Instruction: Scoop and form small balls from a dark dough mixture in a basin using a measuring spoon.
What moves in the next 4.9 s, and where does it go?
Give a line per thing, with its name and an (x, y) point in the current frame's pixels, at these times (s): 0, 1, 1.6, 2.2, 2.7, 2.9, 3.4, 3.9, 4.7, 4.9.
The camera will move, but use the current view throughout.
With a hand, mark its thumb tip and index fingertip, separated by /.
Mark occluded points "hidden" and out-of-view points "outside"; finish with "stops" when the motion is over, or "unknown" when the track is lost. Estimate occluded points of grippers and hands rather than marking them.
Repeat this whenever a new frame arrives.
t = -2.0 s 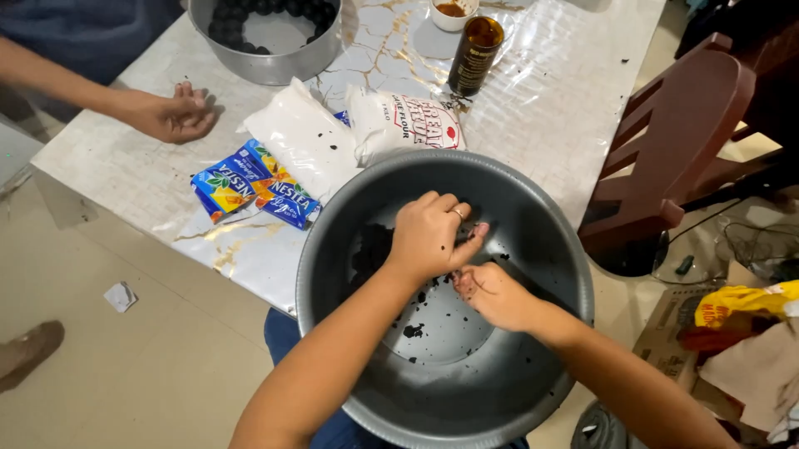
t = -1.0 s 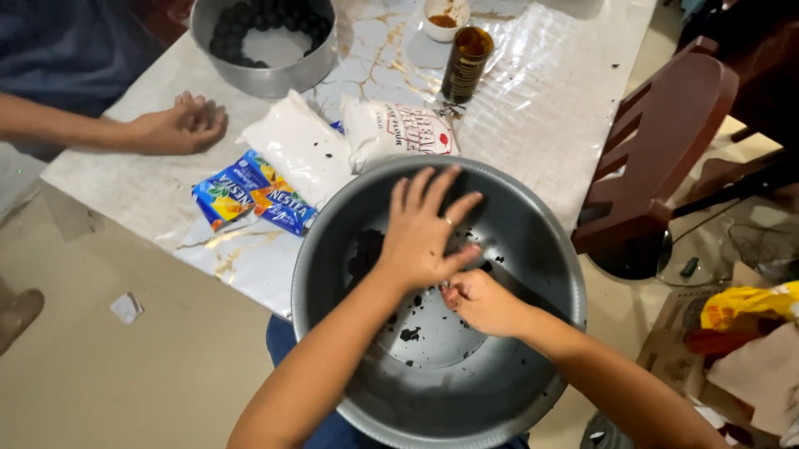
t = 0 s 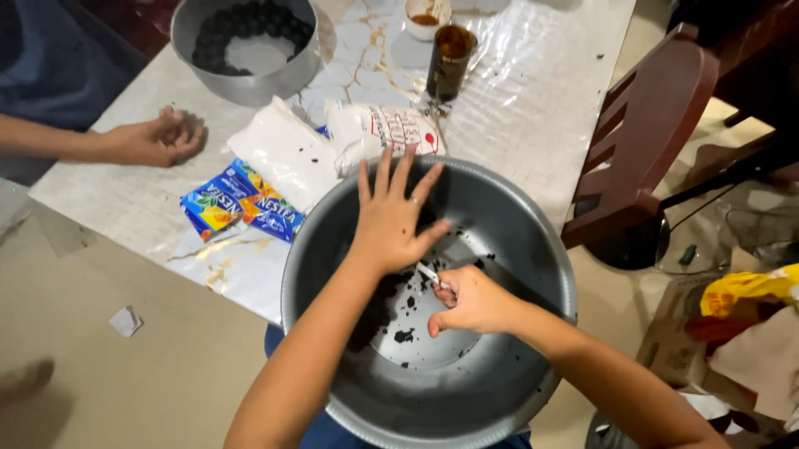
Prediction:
metal measuring spoon set: (429, 273) (451, 241) (461, 228) (448, 253) (448, 248) (451, 246) (466, 235) (436, 273) (431, 276) (438, 266)
scoop of dark dough: hidden (426, 212) (444, 196) (433, 211) (423, 224) (425, 219) (442, 203) hidden hidden hidden
left hand: (455, 232)/(445, 171) (454, 218)/(466, 215) (435, 231)/(412, 236) (437, 271)/(445, 240) (427, 242)/(414, 215) (420, 230)/(413, 209) (449, 226)/(450, 222) (435, 199)/(438, 190) (424, 200)/(429, 184) (409, 179)/(413, 168)
right hand: (432, 330)/(459, 300) (445, 294)/(468, 276) (453, 270)/(475, 263) (437, 289)/(462, 281) (439, 287)/(464, 278) (443, 283)/(471, 274) (448, 270)/(473, 267) (424, 318)/(450, 301) (430, 318)/(449, 307) (441, 311)/(459, 302)

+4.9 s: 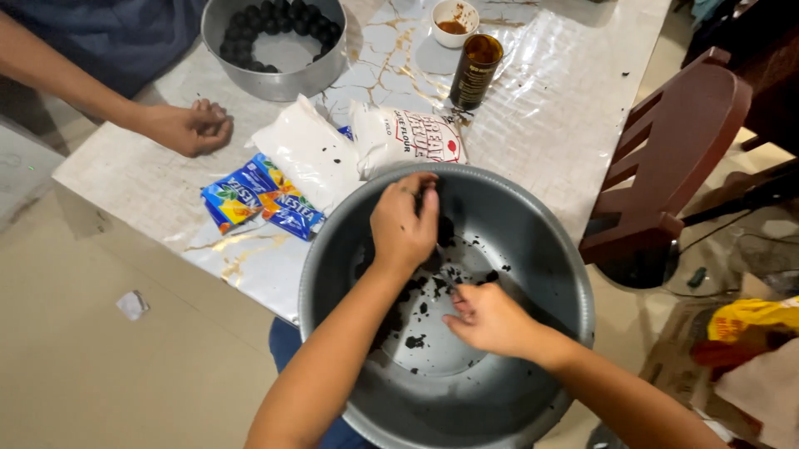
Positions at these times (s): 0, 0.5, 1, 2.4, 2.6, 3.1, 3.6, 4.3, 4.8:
metal measuring spoon set: (451, 277) (484, 247) (467, 255) (462, 262) (462, 262) (485, 249) (484, 251) (488, 247) (470, 252)
left hand: (430, 189)/(433, 179) (481, 228)/(491, 234) (431, 198)/(423, 199) (390, 168)/(387, 156) (392, 174)/(391, 168) (389, 179)/(384, 161) (432, 264)/(423, 247) (459, 242)/(480, 207) (454, 225)/(448, 173)
right hand: (451, 323)/(471, 314) (467, 293)/(500, 286) (457, 306)/(487, 291) (452, 306)/(481, 295) (453, 305)/(482, 295) (464, 278)/(494, 278) (467, 276)/(495, 280) (466, 282)/(496, 278) (459, 289)/(481, 283)

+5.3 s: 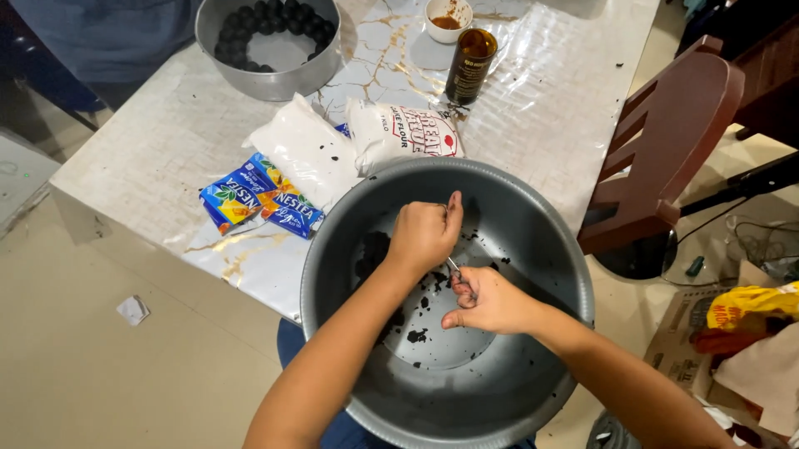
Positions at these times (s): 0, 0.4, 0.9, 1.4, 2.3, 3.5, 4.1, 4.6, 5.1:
metal measuring spoon set: (452, 266) (446, 265) (455, 277) (449, 257) (449, 257) (444, 262) (454, 270) (447, 261) (470, 235)
scoop of dark dough: (434, 229) (425, 240) (426, 234) (428, 227) hidden hidden hidden (426, 244) (449, 208)
left hand: (461, 196)/(445, 226) (423, 169)/(426, 208) (460, 200)/(455, 197) (412, 156)/(459, 198) (446, 184)/(455, 187) (462, 205)/(452, 162) (467, 208)/(464, 187) (435, 179)/(421, 175) (424, 199)/(414, 192)
right hand: (443, 326)/(465, 298) (445, 321)/(467, 295) (446, 328)/(468, 301) (452, 286)/(466, 288) (447, 272)/(460, 278) (452, 305)/(465, 293) (449, 305)/(468, 290) (455, 302)/(472, 291) (454, 269)/(480, 263)

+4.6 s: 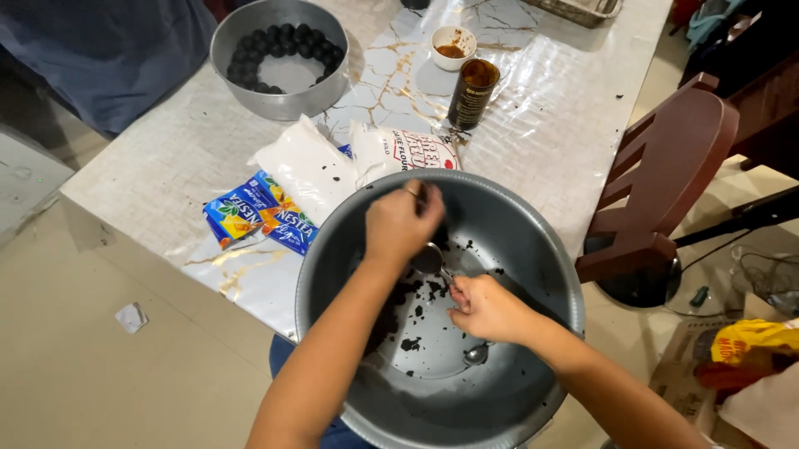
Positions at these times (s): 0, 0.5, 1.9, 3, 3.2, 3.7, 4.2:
metal measuring spoon set: (447, 277) (470, 253) (450, 271) (469, 253) stops
scoop of dark dough: (427, 259) (451, 224) (432, 242) (452, 222) (455, 218) (457, 212) (443, 211)
left hand: (438, 196)/(425, 191) (426, 215)/(417, 208) (404, 171)/(412, 163) (421, 225)/(411, 214) (411, 291)/(409, 266) (456, 215)/(446, 218) (462, 220)/(454, 230)
right hand: (453, 318)/(470, 308) (453, 285)/(480, 280) (444, 313)/(463, 297) (462, 300)/(487, 280) (464, 295)/(490, 276) (459, 285)/(485, 270) (464, 295)/(483, 272)

